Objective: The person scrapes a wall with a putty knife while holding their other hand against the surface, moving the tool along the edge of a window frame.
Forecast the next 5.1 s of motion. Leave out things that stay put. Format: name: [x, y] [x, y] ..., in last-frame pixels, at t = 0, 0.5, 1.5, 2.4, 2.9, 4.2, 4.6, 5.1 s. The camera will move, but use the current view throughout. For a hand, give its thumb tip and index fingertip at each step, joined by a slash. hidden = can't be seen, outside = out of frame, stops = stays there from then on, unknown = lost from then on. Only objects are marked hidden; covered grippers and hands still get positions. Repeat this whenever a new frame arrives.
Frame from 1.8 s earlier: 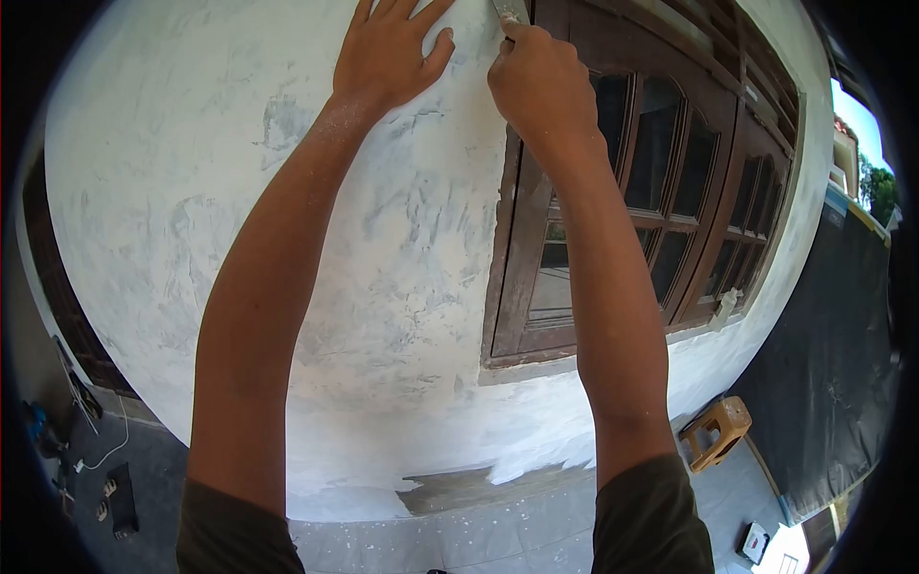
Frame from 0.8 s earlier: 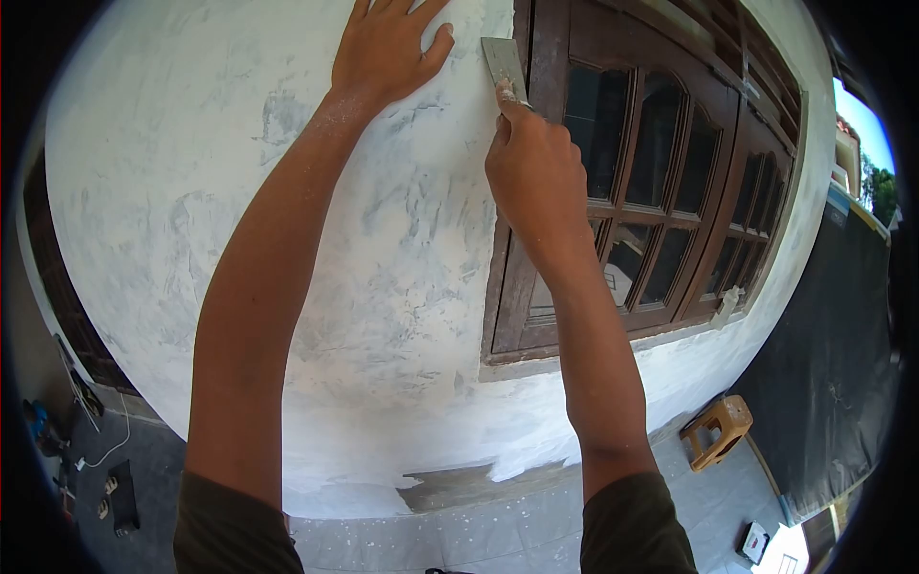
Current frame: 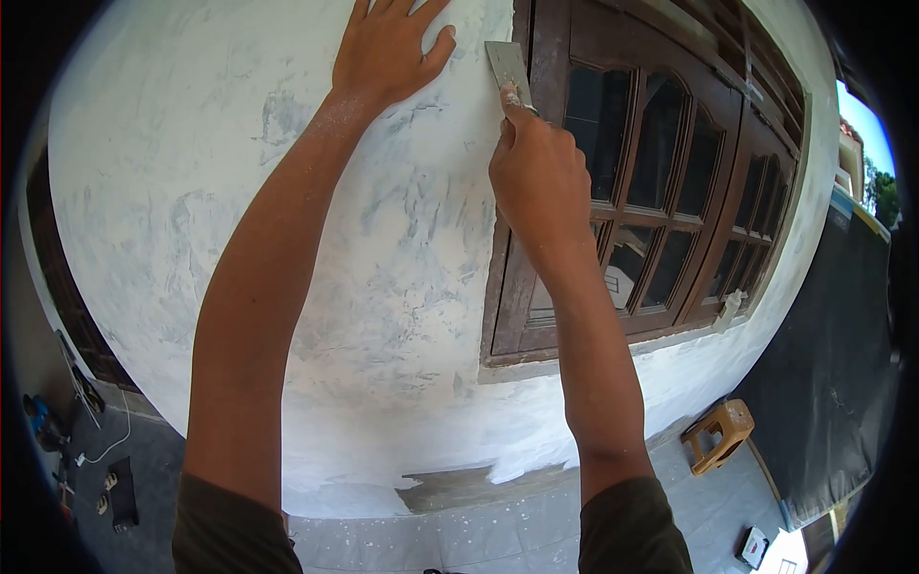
metal putty knife: [513, 90] [513, 56] [509, 96] [508, 96] [509, 32] [517, 16] [514, 14] [512, 27]
right hand: [515, 126]/[509, 109] [517, 107]/[508, 85] [505, 142]/[504, 112] [502, 126]/[503, 100] [505, 71]/[505, 53] [513, 47]/[512, 25] [510, 48]/[507, 34] [507, 53]/[508, 34]

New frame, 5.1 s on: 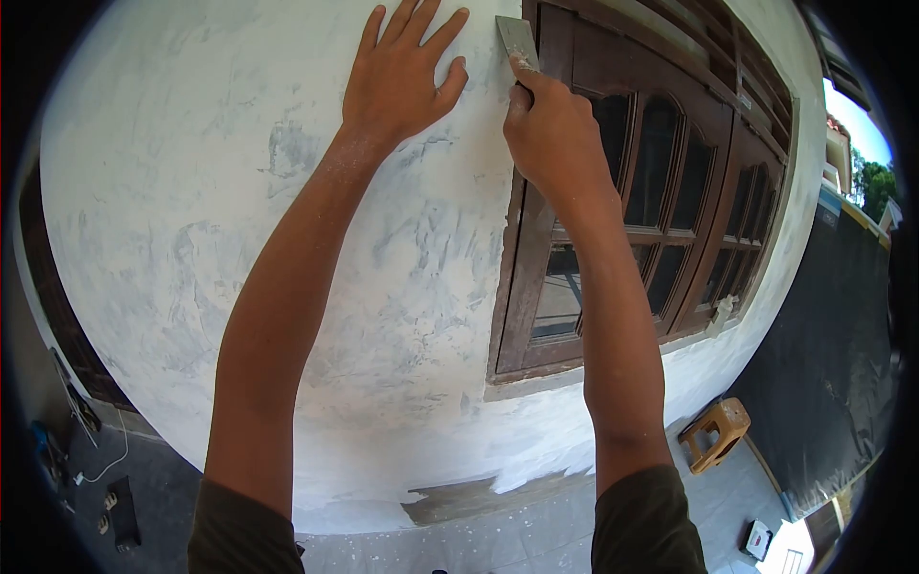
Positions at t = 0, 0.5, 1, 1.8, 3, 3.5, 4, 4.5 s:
metal putty knife: [523, 59] [523, 34] [528, 28] [526, 28] [528, 48] [528, 87] [526, 65] [528, 34]
right hand: [519, 88]/[517, 65] [519, 72]/[516, 51] [528, 67]/[521, 51] [528, 65]/[519, 51] [530, 85]/[524, 63] [530, 123]/[523, 100] [524, 101]/[521, 72] [528, 76]/[524, 49]

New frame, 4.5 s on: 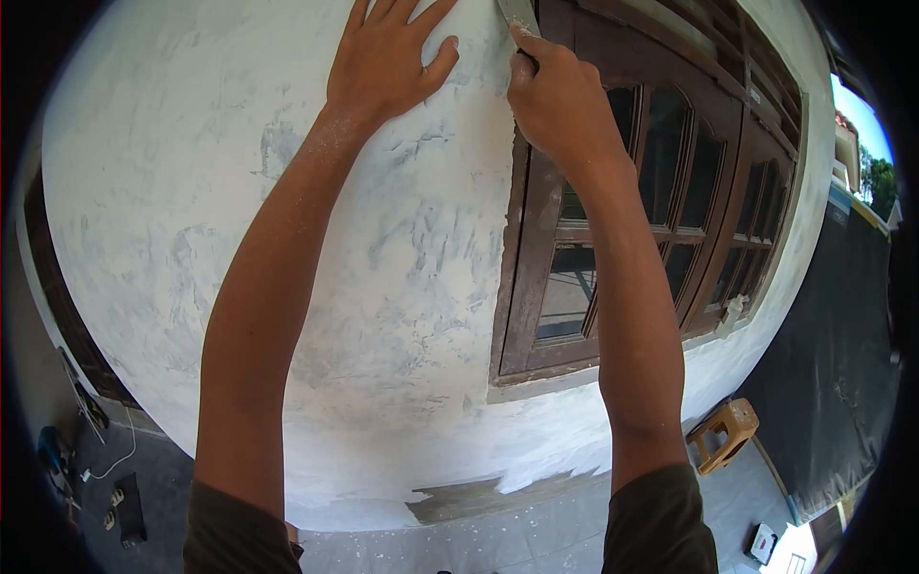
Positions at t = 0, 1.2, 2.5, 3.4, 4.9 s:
metal putty knife: [523, 24] [521, 34] [521, 74] [521, 78] [520, 67]
right hand: [524, 68]/[520, 40] [521, 76]/[518, 53] [520, 121]/[518, 91] [515, 119]/[515, 91] [518, 103]/[515, 75]

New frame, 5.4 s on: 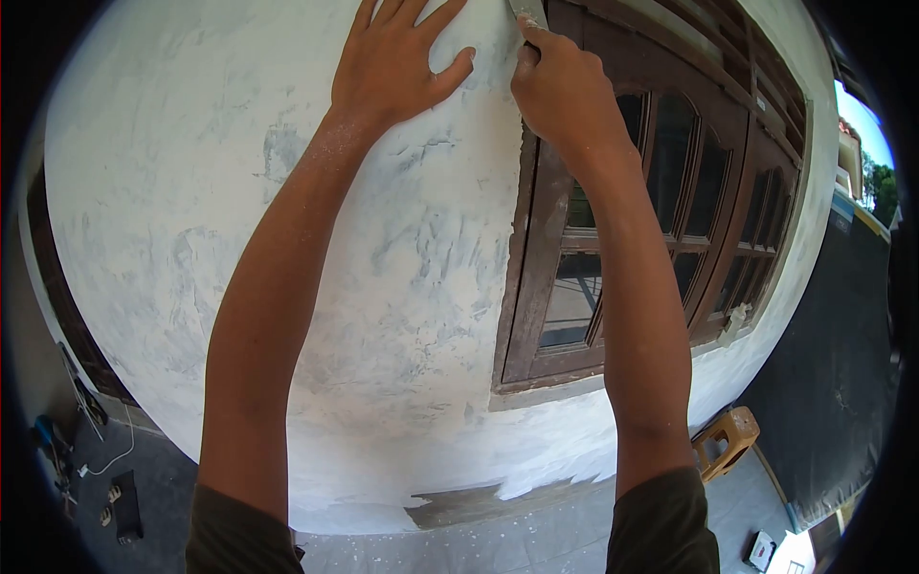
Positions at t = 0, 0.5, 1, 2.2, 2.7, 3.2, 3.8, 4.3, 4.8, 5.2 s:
metal putty knife: [530, 17] [529, 39] [528, 93] [536, 144] [538, 112] [533, 100] [532, 100] [529, 103] [519, 131] [527, 123]
right hand: [530, 65]/[525, 44] [526, 88]/[525, 61] [525, 141]/[521, 111] [538, 186]/[532, 151] [538, 159]/[534, 126] [532, 150]/[529, 123] [530, 150]/[525, 120] [520, 151]/[521, 122] [511, 175]/[517, 140] [525, 170]/[525, 138]

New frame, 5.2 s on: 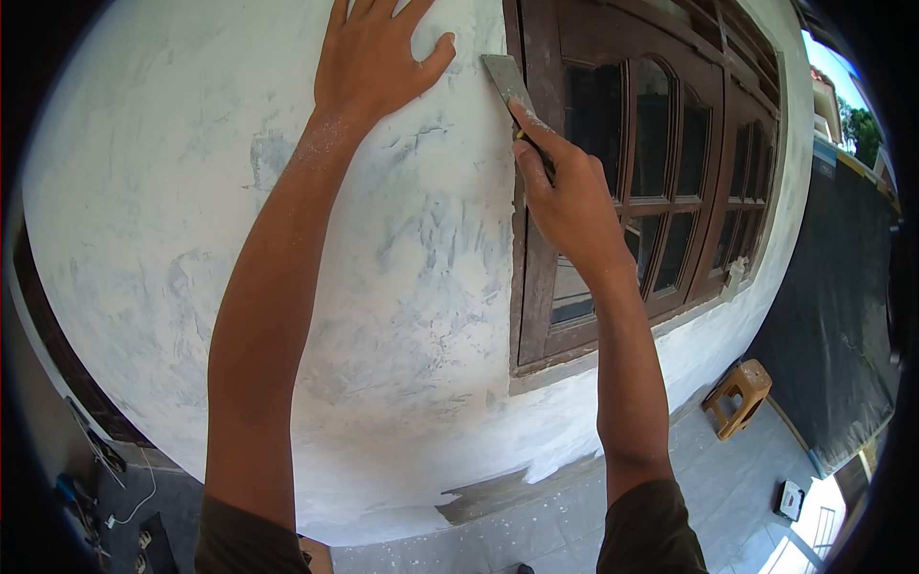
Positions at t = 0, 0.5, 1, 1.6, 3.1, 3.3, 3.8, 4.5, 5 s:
metal putty knife: [517, 100] [522, 78] [518, 27] [514, 49] [514, 88] [509, 30] [522, 98] [513, 38] [509, 51]
right hand: [521, 147]/[516, 116] [521, 120]/[515, 85] [520, 71]/[516, 38] [519, 85]/[514, 53] [516, 122]/[512, 88] [516, 79]/[510, 47] [526, 133]/[516, 101] [511, 71]/[503, 44] [512, 87]/[504, 58]

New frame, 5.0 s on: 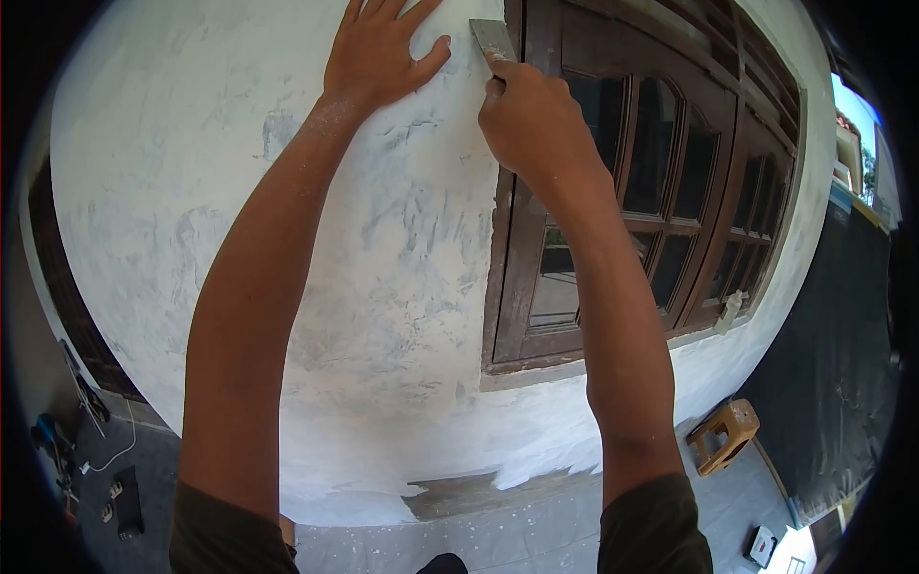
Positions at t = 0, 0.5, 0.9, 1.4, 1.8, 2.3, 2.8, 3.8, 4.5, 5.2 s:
metal putty knife: [500, 56] [498, 47] [496, 37] [500, 4] [499, 90] [500, 49] [494, 8] [501, 48] [496, 53] [497, 16]
right hand: [496, 89]/[496, 62] [491, 76]/[493, 58] [494, 80]/[496, 50] [494, 33]/[491, 16] [494, 124]/[491, 103] [495, 88]/[493, 66] [487, 40]/[485, 22] [495, 75]/[495, 56] [496, 101]/[490, 69] [497, 49]/[495, 25]

